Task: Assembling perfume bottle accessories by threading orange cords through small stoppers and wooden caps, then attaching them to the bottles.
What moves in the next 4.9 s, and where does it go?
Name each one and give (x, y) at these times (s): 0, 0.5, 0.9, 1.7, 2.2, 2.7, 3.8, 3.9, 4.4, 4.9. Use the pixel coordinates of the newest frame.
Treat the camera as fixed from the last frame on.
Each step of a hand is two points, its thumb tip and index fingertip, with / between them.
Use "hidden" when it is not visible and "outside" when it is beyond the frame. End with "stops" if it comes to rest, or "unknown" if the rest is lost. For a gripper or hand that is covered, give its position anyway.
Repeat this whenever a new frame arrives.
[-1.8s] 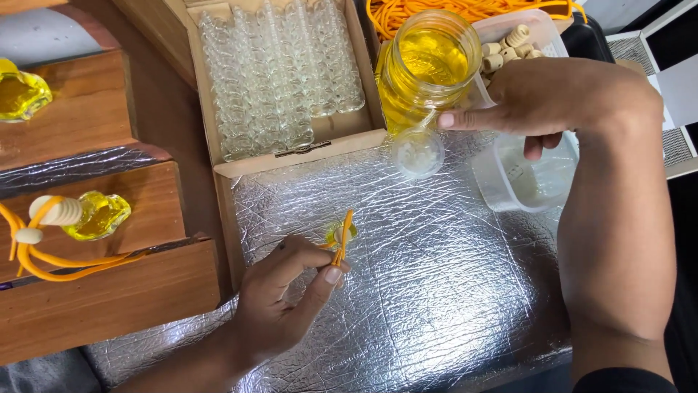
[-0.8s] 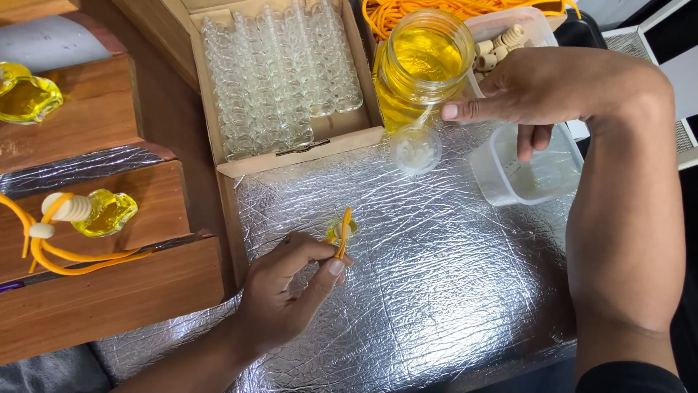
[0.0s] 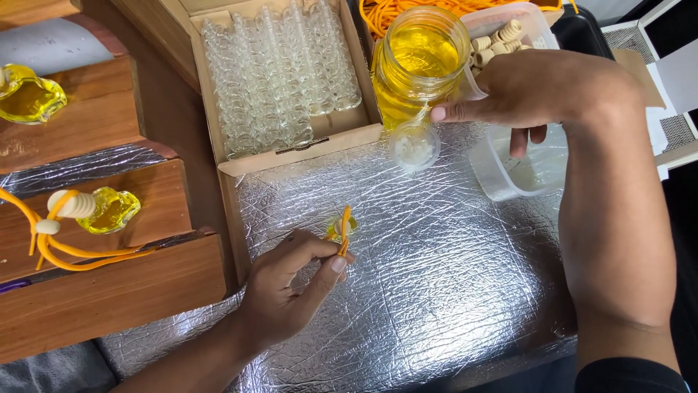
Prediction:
small round wooden bead: hidden hidden hidden hidden (538, 57) hidden (337, 269) (342, 264) (348, 265) hidden
left hand: (340, 266)/(351, 259) (339, 266)/(351, 261) (339, 267)/(349, 261) (340, 270)/(350, 263) (336, 266)/(346, 262) (337, 274)/(344, 270) (339, 278)/(337, 283) (338, 275)/(340, 276) (351, 273)/(347, 267) (354, 271)/(347, 259)
right hand: (434, 117)/(501, 120) (447, 118)/(476, 129) (460, 117)/(501, 116) (484, 109)/(473, 118) (509, 96)/(505, 73) (376, 261)/(358, 245) (359, 281)/(340, 268) (359, 274)/(342, 261) (358, 264)/(350, 258) (358, 266)/(352, 252)

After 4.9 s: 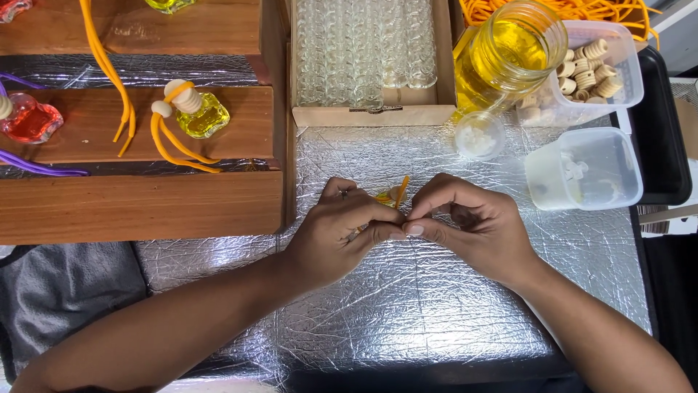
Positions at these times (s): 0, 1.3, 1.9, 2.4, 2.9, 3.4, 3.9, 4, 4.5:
small yellow perfume bottle with wooden cap: (389, 198) (389, 198) (388, 204) (389, 205) (396, 207) (418, 208) (398, 207) (399, 199) (405, 193)
orange cord: (400, 195) (465, 219) (473, 221) (420, 234) (402, 248) (351, 209) (354, 203) (352, 197) (372, 196)
small round wooden bead: hidden hidden (400, 197) (394, 196) (394, 199) (393, 202) (392, 206) (391, 197) (386, 192)
left hand: (402, 238)/(401, 223) (402, 220)/(408, 206) (399, 211)/(403, 195) (388, 207)/(396, 189) (382, 203)/(403, 207) (383, 208)/(385, 202) (384, 201)/(392, 196) (378, 194)/(389, 188) (365, 197)/(377, 188)
right hand: (412, 231)/(411, 216) (567, 235)/(567, 225) (653, 222)/(611, 217) (447, 188)/(442, 179) (392, 227)/(393, 203) (420, 213)/(408, 200) (403, 213)/(396, 200) (403, 209)/(395, 193) (413, 197)/(405, 185)

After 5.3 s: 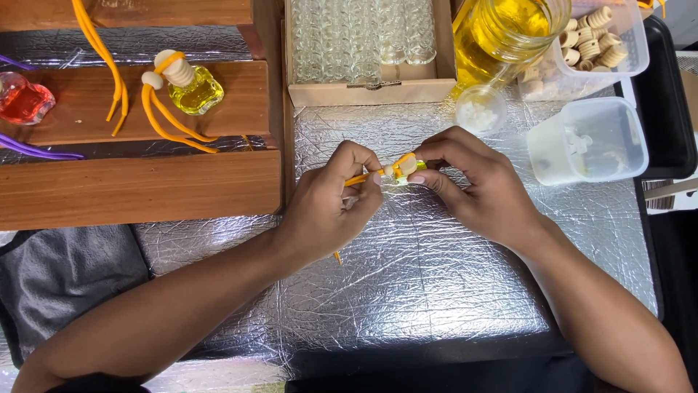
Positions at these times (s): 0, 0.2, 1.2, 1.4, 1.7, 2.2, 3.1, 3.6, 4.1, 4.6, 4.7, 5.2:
small yellow perfume bottle with wooden cap: (407, 170) (410, 169) (408, 172) (407, 172) (405, 178) (405, 186) (400, 187) (398, 182) (398, 180) stops
orange cord: (359, 179) (359, 178) (361, 175) (370, 178) (363, 193) (355, 204) (361, 188) (356, 181) (357, 181) (342, 182) (344, 182) (361, 183)
left hand: (375, 178)/(378, 174) (370, 180)/(374, 177) (372, 180)/(380, 178) (372, 183)/(373, 197) (384, 190)/(366, 213) (381, 183)/(387, 196) (385, 184)/(401, 177) (379, 181)/(387, 181) (378, 180)/(388, 180) (368, 165)/(381, 161) (369, 164)/(381, 165) (374, 180)/(379, 189)
right hand: (416, 171)/(410, 158) (421, 168)/(414, 154) (414, 171)/(408, 160) (412, 172)/(406, 160) (412, 177)/(405, 166) (412, 183)/(402, 175) (402, 196)/(391, 178) (404, 189)/(396, 170) (405, 185)/(401, 170) (411, 177)/(404, 153) (410, 178)/(402, 162) (408, 176)/(403, 162)

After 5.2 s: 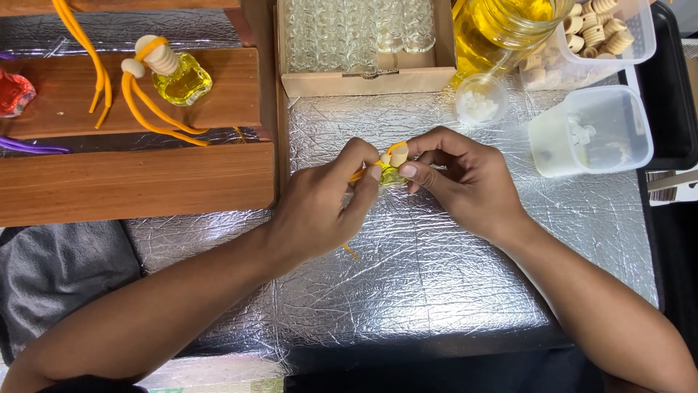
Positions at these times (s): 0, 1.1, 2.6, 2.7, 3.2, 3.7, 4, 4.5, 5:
small yellow perfume bottle with wooden cap: (395, 167) (406, 187) (406, 204) (400, 199) (419, 163) (415, 154) (412, 147) (403, 144) (403, 144)
orange cord: (358, 176) (365, 194) (367, 213) (363, 203) (377, 181) (351, 153) (339, 130) (334, 123) (333, 124)
small round wooden bead: (385, 159) (398, 182) (395, 207) (395, 190) (416, 160) (410, 150) (407, 140) (397, 134) (396, 135)
left hand: (371, 173)/(376, 182) (385, 196)/(389, 198) (390, 210)/(388, 216) (388, 201)/(386, 209) (348, 184)/(350, 177) (395, 224)/(395, 209) (398, 227)/(396, 212) (390, 210)/(384, 186) (390, 210)/(387, 183)
right hand: (407, 169)/(401, 154) (398, 194)/(386, 172) (401, 204)/(393, 197) (402, 200)/(396, 182) (404, 182)/(411, 146) (407, 167)/(419, 141) (411, 161)/(422, 139) (414, 156)/(419, 133) (416, 154)/(422, 146)

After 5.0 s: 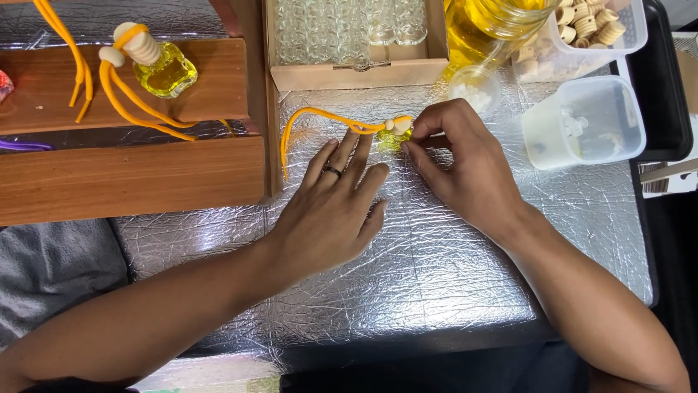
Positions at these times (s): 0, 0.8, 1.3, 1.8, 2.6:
small yellow perfume bottle with wooden cap: (396, 134) (387, 114) (387, 114) (379, 101) (374, 98)
orange cord: (325, 115) (315, 103) (315, 103) (311, 96) (311, 92)
small round wooden bead: (389, 124) (379, 106) (379, 106) (372, 92) (365, 88)
left hand: (385, 203)/(381, 176) (386, 198)/(383, 136) (387, 193)/(374, 124) stops
right hand: (410, 145)/(416, 137) (400, 155)/(390, 134) (396, 157)/(386, 126) (394, 154)/(385, 116) (390, 150)/(378, 111)

